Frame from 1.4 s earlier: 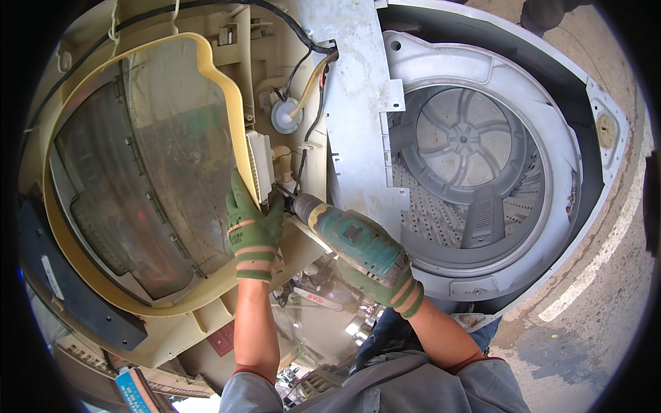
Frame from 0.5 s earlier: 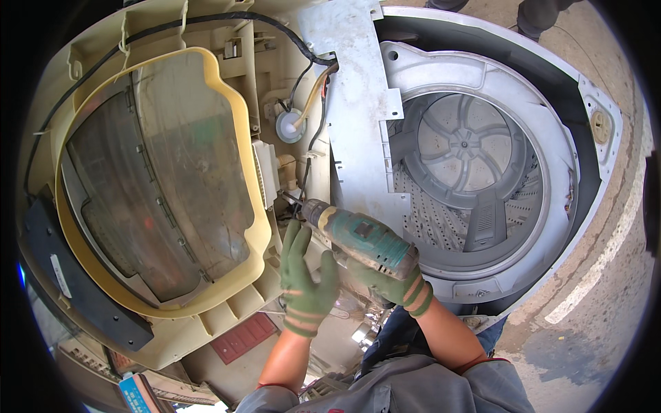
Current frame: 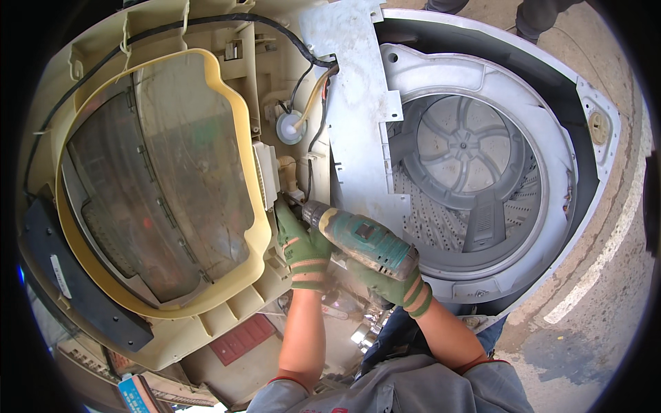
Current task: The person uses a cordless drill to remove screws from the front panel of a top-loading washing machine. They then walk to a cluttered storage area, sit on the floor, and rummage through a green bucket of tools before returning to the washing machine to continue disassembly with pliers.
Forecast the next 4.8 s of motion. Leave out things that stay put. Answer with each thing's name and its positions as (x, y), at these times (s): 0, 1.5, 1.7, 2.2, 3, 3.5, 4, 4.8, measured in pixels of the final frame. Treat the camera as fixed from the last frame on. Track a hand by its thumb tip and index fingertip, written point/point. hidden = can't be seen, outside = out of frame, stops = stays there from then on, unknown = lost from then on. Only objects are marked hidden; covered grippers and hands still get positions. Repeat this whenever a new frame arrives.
teal cordless drill: (367, 241) (373, 226) (372, 227) (373, 226) (377, 222) (379, 223) (381, 221) (382, 218)
left hand: (325, 213)/(280, 194) (265, 222)/(266, 216) (273, 224)/(275, 218) (283, 227)/(282, 218) (281, 225)/(281, 217) (281, 224)/(281, 217) (321, 251)/(313, 245) (307, 209)/(304, 195)
right hand: (349, 267)/(352, 231) (356, 253)/(358, 221) (354, 252)/(356, 223) (355, 251)/(356, 223) (362, 244)/(361, 215) (363, 245)/(364, 218) (361, 248)/(360, 227) (365, 242)/(363, 219)

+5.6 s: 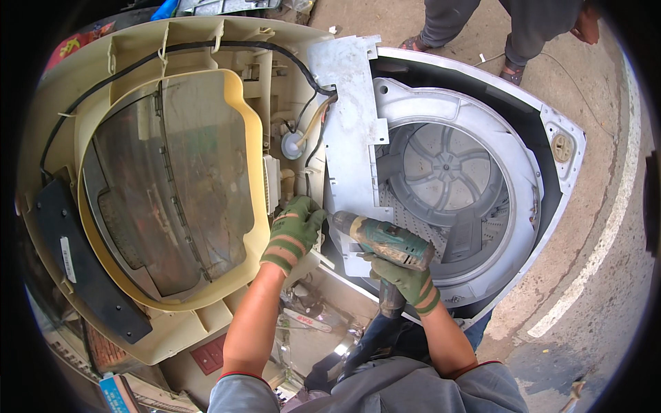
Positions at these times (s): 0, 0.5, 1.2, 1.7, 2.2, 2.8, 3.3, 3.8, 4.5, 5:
teal cordless drill: (388, 242) (387, 260) (387, 359) (498, 349) (493, 289) (500, 280) (500, 283) (501, 280) (508, 241) (505, 246)
left hand: (320, 213)/(315, 211) (313, 199)/(314, 198) (324, 219)/(319, 210) (404, 313)/(408, 302) (439, 323)/(438, 314) (451, 314)/(441, 307) (450, 318)/(437, 305) (448, 325)/(441, 311) (435, 328)/(428, 318) (403, 332)/(401, 326)
right hand: (374, 267)/(374, 244) (374, 277)/(375, 251) (423, 339)/(434, 303) (554, 302)/(570, 256) (553, 245)/(538, 203) (552, 240)/(540, 195) (551, 239)/(539, 195) (549, 239)/(540, 192) (558, 207)/(539, 159) (556, 217)/(558, 176)

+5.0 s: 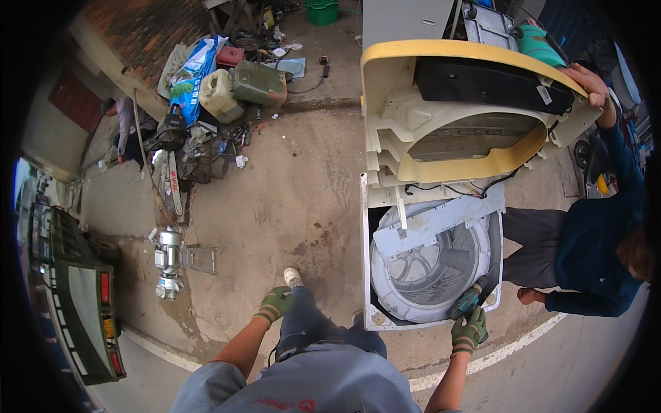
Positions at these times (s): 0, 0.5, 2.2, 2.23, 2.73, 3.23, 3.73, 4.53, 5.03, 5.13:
teal cordless drill: (468, 300) (450, 292) hidden hidden hidden hidden hidden hidden hidden hidden
gray zippered pouch: hidden hidden (321, 6) (321, 6) (321, 6) (322, 24) outside (299, 8) stops
left hand: (291, 297)/(288, 290) (239, 281)/(238, 286) (271, 39)/(271, 40) (276, 37)/(275, 38) (318, 4)/(318, 10) (321, 21)/(318, 28) outside (298, 14)/(295, 17) (313, 1)/(310, 5) (312, 1)/(309, 5)
right hand: (460, 320)/(479, 307) (339, 258)/(344, 253) outside outside (333, 2)/(340, 1) (337, 6)/(339, 8) (338, 5)/(340, 7) (338, 2)/outside (327, 26)/(329, 26) (326, 27)/(329, 27)

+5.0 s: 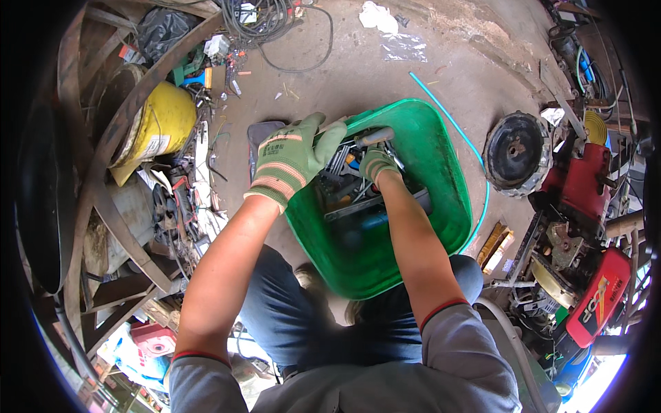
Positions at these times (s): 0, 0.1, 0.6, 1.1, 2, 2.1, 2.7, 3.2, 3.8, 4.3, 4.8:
dark-handled pliers: hidden hidden (369, 143) (415, 154) (307, 119) (297, 114) (278, 117) (265, 119) (281, 111) (281, 117) (320, 125)
yellow-and-green-handled pliers: hidden hidden hidden hidden hidden hidden (368, 145) (368, 145) (368, 145) (342, 187) (369, 101)
blue cordless impact wrench: (372, 220) (372, 220) (372, 220) (372, 220) (373, 217) (378, 217) (516, 177) (482, 185) (481, 191) stops
left hand: (338, 131)/(318, 119) (333, 131)/(314, 120) (336, 127)/(315, 112) (341, 144)/(335, 110) (335, 124)/(341, 114) (321, 117)/(333, 108) (295, 102)/(308, 100) (285, 107)/(299, 100) (309, 115)/(314, 106) (315, 118)/(320, 127) (343, 144)/(341, 151)
right hand: (361, 163)/(370, 145) (358, 163)/(366, 144) (390, 160)/(376, 156) (417, 121)/(402, 108) (386, 222)/(383, 212) (391, 222)/(389, 210) (510, 184)/(504, 177) (459, 171)/(465, 165) (412, 207)/(397, 186) (352, 189)/(369, 184) (393, 144)/(387, 130)

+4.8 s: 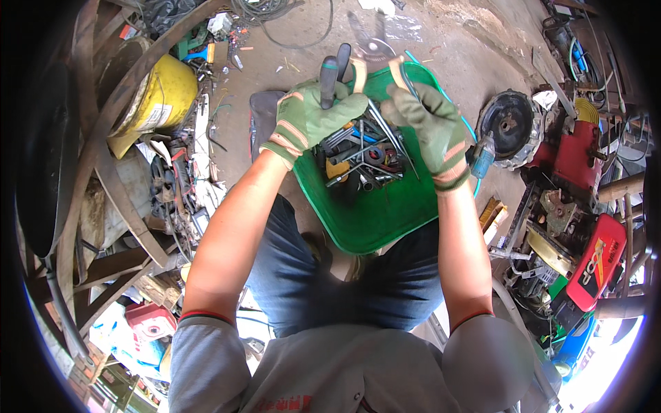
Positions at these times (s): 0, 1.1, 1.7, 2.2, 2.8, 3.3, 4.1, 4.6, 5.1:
green plastic tool bucket: (374, 161) (374, 160) (381, 160) (379, 160) (389, 163) (387, 165) (362, 155) stops
gray zippered pouch: (263, 118) (263, 118) (263, 118) (263, 118) (263, 118) (265, 124) (413, 176) (365, 176) (372, 182)
dark-handled pliers: (333, 83) (290, 66) (301, 63) (303, 69) (237, 138) (259, 138) (351, 149) (303, 127) (253, 106)
yellow-and-green-handled pliers: (378, 64) (316, 49) (332, 53) (332, 61) (248, 125) (271, 128) (379, 160) (327, 135) (274, 113)
blue cordless impact wrench: (481, 159) (481, 159) (481, 159) (481, 159) (481, 159) (481, 159) (481, 159) (461, 154) (577, 191)
dark metal socket: hidden hidden hidden hidden (413, 186) (413, 179) (517, 172) (492, 151) (610, 220)
left hand: (353, 100)/(350, 108) (324, 65)/(327, 83) (337, 68)/(339, 85) (334, 78)/(335, 89) (256, 140)/(247, 146) (276, 146)/(270, 144) (343, 183)/(340, 167) (343, 175)/(337, 165) (285, 114)/(287, 97)
right hand: (400, 99)/(394, 89) (398, 147)/(389, 138) (350, 194)/(349, 187) (326, 184)/(323, 179) (405, 199)/(410, 193) (406, 192)/(412, 185) (507, 173)/(511, 167) (469, 141)/(490, 145) (576, 214)/(603, 205)

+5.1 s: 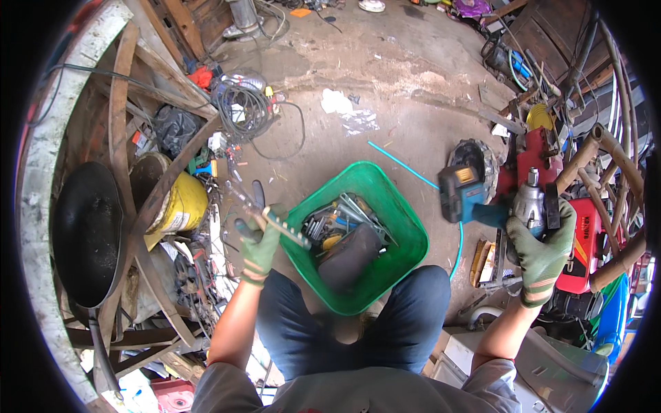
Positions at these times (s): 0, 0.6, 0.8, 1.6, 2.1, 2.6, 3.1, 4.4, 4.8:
dark-handled pliers: (253, 217) (277, 210) (286, 234) outside hidden hidden hidden hidden hidden
yellow-and-green-handled pliers: (268, 220) (289, 193) (311, 222) outside outside outside outside outside hidden
blue cordless impact wrench: (496, 206) (341, 219) (359, 209) hidden hidden hidden hidden hidden hidden
dark metal socket: (553, 206) (377, 192) (404, 233) hidden hidden hidden hidden hidden hidden
left hand: (276, 220)/(275, 207) (296, 210)/(293, 217) (316, 236)/(322, 240) outside outside outside outside outside outside
right hand: (514, 222)/(541, 200) (358, 198)/(371, 195) (380, 241)/(390, 236) outside outside unknown

